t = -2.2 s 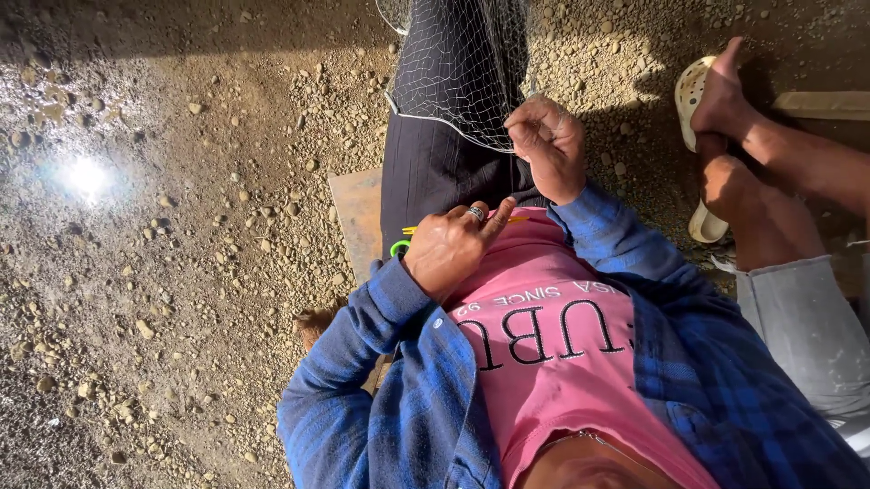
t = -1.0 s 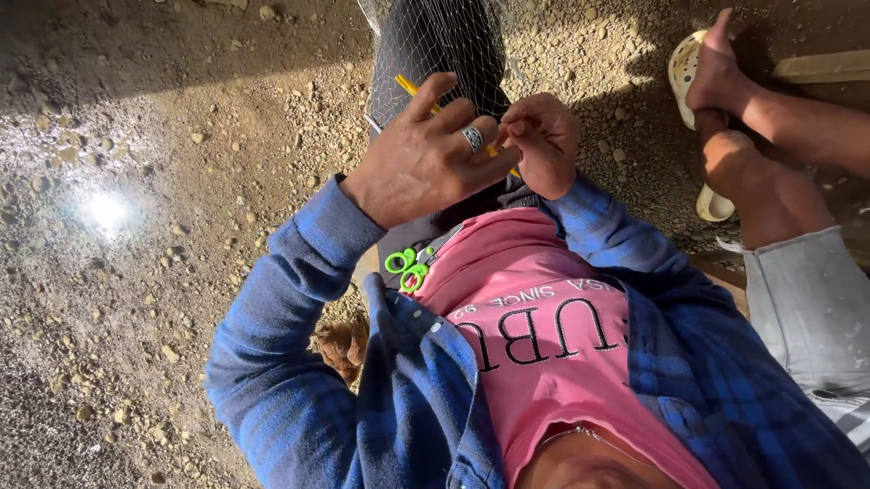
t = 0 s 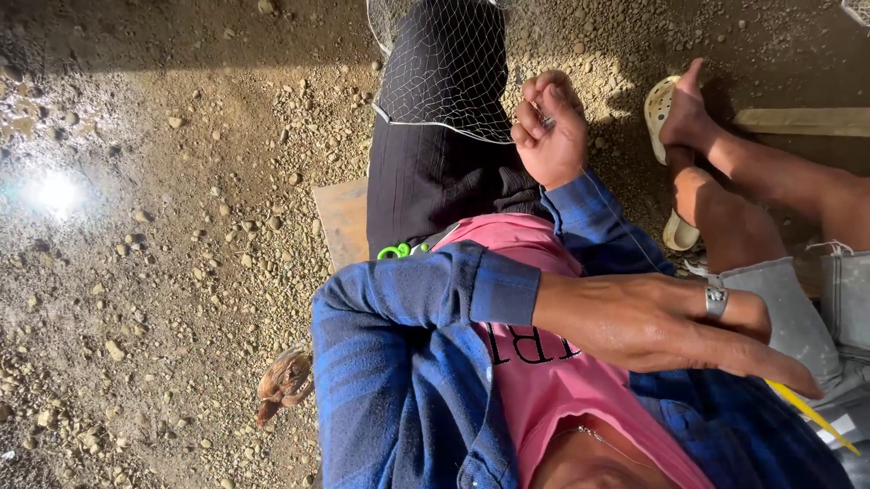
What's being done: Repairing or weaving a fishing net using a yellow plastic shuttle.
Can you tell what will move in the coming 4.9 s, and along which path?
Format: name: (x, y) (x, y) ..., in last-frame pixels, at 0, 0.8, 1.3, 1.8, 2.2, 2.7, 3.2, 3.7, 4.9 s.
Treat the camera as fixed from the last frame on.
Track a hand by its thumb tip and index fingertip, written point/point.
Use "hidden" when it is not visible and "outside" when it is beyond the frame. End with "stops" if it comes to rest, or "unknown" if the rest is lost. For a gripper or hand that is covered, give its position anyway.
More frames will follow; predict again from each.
yellow plastic netting shuttle: (768, 383) hidden hidden hidden (473, 80) (476, 129) (501, 116) (429, 264) (503, 261)
white mesh fishing net: (446, 75) (446, 75) (445, 77) (444, 76) (455, 62) (456, 64) (461, 47) (453, 64) (440, 74)
left hand: (731, 342)/(807, 378) (826, 389)/outside (832, 388)/outside (835, 388)/outside (448, 89)/(472, 67) (449, 149)/(476, 127) (480, 144)/(512, 118) (436, 265)/(451, 262) (504, 257)/(513, 235)
right hand: (543, 93)/(542, 93) (534, 111)/(538, 101) (532, 109)/(539, 103) (541, 110)/(543, 108) (536, 109)/(547, 118) (516, 120)/(514, 107) (498, 125)/(495, 125) (487, 125)/(486, 120) (490, 147)/(487, 151)

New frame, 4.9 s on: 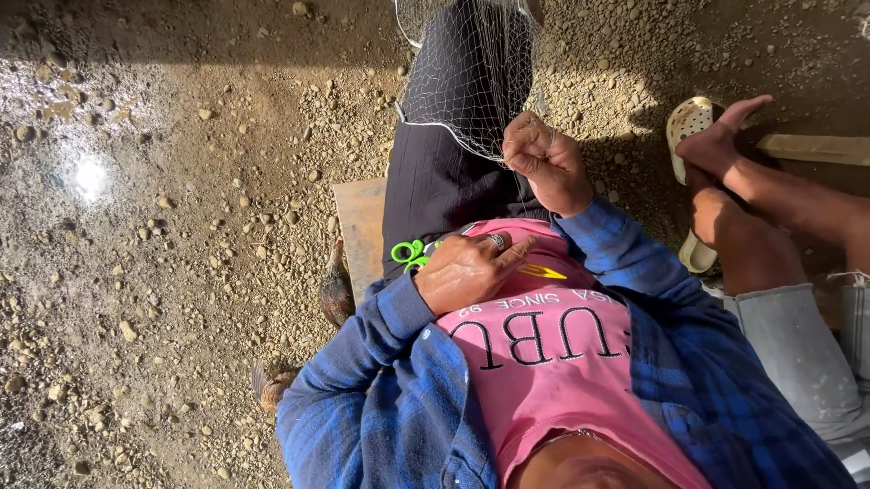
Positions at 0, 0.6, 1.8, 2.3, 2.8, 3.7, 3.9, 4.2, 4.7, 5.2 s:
yellow plastic netting shuttle: (517, 268) (547, 253) (581, 219) (522, 153) (553, 142) (172, 62) (153, 88) (182, 140) (159, 174) (820, 339)
white mesh fishing net: (466, 84) (464, 77) (466, 79) (471, 77) (473, 75) (470, 77) (468, 76) (469, 75) (472, 76) (474, 68)
left hand: (517, 263)/(528, 243) (550, 252)/(562, 215) (581, 222)/(590, 185) (508, 163)/(526, 145) (541, 152)/(555, 127) (104, 74)/(139, 22) (170, 97)/(178, 45) (234, 143)/(233, 112) (216, 164)/(212, 152) (782, 343)/(822, 331)
right hand: (510, 157)/(507, 160) (553, 127)/(547, 122) (575, 131)/(572, 119) (582, 126)/(569, 124) (548, 142)/(546, 137) (530, 133)/(528, 125) (521, 133)/(520, 132) (522, 135)/(518, 138) (532, 138)/(529, 137) (552, 120)/(553, 117)

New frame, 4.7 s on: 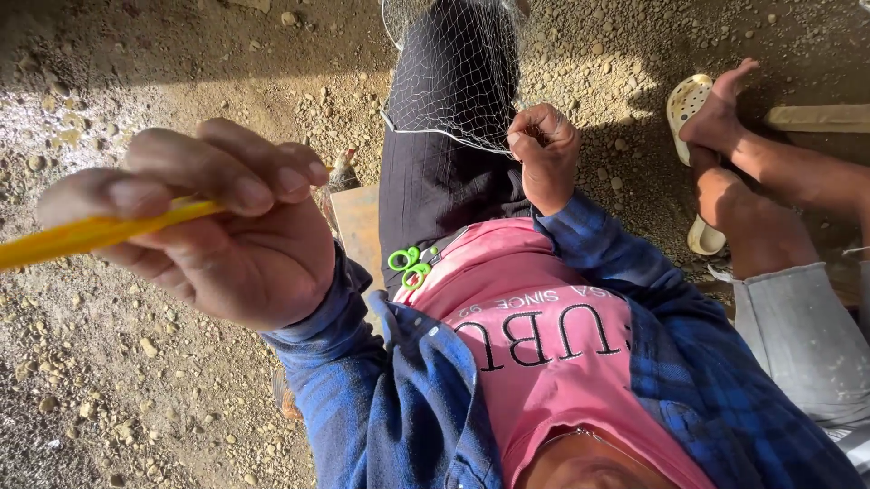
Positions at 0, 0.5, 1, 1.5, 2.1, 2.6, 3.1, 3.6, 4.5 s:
yellow plastic netting shuttle: (95, 234) (815, 336) hidden hidden (613, 215) (454, 174) (366, 196) (365, 193) (451, 136)
white mesh fishing net: (451, 79) (454, 71) (452, 78) (454, 75) (464, 72) (459, 74) (435, 106) (429, 111) (422, 97)
left hand: (155, 216)/(151, 204) (776, 341)/(817, 327) (850, 389)/outside (859, 383)/outside (611, 233)/(633, 206) (457, 139)/(474, 134) (371, 171)/(374, 182) (366, 202)/(375, 194) (446, 149)/(445, 131)
right hand: (518, 137)/(514, 136) (536, 118)/(537, 114) (524, 131)/(528, 127) (539, 132)/(537, 130) (569, 116)/(562, 107) (558, 115)/(558, 108) (514, 113)/(499, 98) (493, 104)/(487, 109) (500, 107)/(496, 112)

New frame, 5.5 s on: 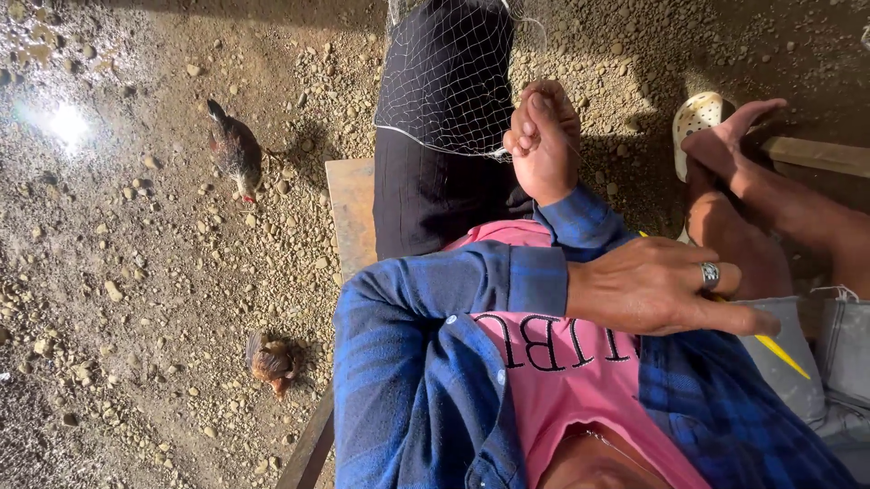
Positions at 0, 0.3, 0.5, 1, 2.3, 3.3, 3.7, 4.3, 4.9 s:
yellow plastic netting shuttle: (727, 307) (763, 336) (764, 339) (758, 333) (723, 272) (466, 132) (513, 125) (531, 117) (425, 129)
white mesh fishing net: (446, 82) (449, 85) (450, 86) (445, 95) (451, 100) (469, 74) (475, 66) (460, 67) (456, 79)
left hand: (709, 302)/(771, 323) (742, 319)/(809, 339) (743, 333)/(805, 338) (742, 324)/(806, 332) (677, 261)/(747, 259) (461, 135)/(491, 121) (516, 139)/(544, 126) (570, 106)/(567, 95) (456, 120)/(473, 122)
right hand: (534, 98)/(528, 99) (518, 118)/(520, 111) (515, 123)/(527, 116) (505, 137)/(512, 129) (512, 138)/(520, 136) (506, 139)/(510, 131) (506, 137)/(515, 153) (510, 130)/(521, 141) (514, 131)/(520, 131)

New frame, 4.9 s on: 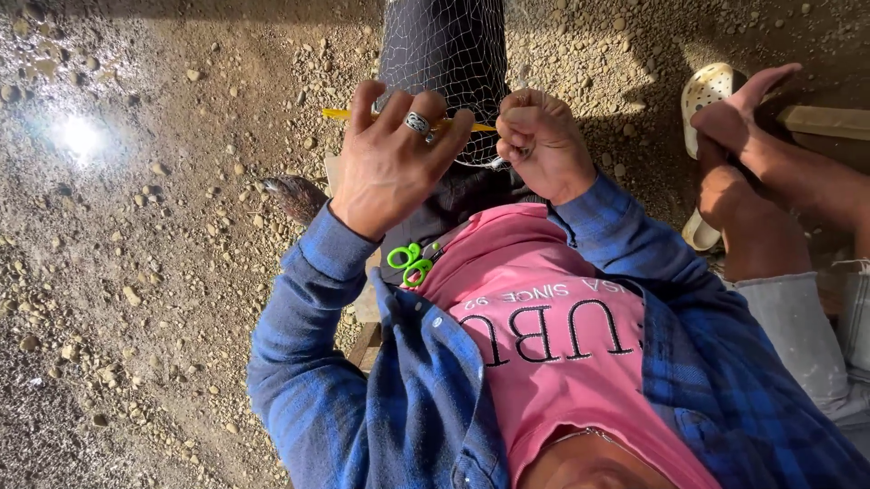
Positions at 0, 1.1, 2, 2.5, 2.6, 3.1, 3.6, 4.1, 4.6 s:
yellow plastic netting shuttle: (411, 121) (423, 225) (484, 257) (399, 104) (401, 103) (424, 110) (507, 199) (426, 229) (417, 232)
white mesh fishing net: (443, 68) (434, 80) (425, 75) (432, 69) (433, 68) (433, 66) (432, 79) (423, 80) (420, 82)
left hand: (441, 111)/(459, 111) (432, 230)/(432, 201) (492, 268)/(516, 234) (435, 102)/(453, 93) (437, 105)/(453, 95) (468, 123)/(463, 124) (535, 244)/(538, 235) (429, 232)/(427, 197) (446, 233)/(475, 212)
right hand: (506, 118)/(511, 117) (495, 117)/(495, 116) (494, 118)/(492, 120) (501, 111)/(490, 121) (498, 114)/(490, 123) (500, 121)/(488, 131) (494, 124)/(483, 133) (499, 128)/(485, 123) (481, 128)/(481, 133)

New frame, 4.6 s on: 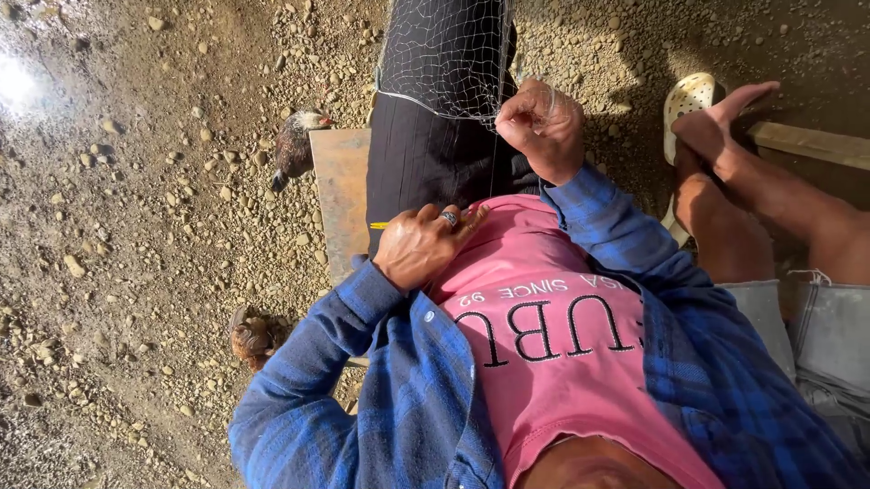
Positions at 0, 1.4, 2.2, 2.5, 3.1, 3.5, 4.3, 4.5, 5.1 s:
yellow plastic netting shuttle: (421, 221) (481, 40) (501, 35) (509, 37) (508, 39) (512, 51) (510, 40) (515, 50) (551, 122)
white mesh fishing net: (443, 61) (489, 63) (497, 67) (499, 66) (499, 76) (499, 75) (499, 76) (500, 76) (471, 54)
left hand: (452, 224)/(484, 205) (511, 51)/(493, 76) (522, 50)/(505, 67) (527, 48)/(508, 69) (519, 55)/(509, 66) (534, 59)/(508, 85) (521, 45)/(505, 67) (534, 55)/(510, 78) (559, 161)/(570, 164)
right hand: (502, 118)/(502, 123) (565, 103)/(548, 100) (540, 108)/(538, 106) (549, 110)/(545, 110) (548, 116)/(546, 116) (552, 114)/(548, 115) (548, 115)/(547, 115) (549, 115)/(545, 113) (535, 131)/(544, 118)

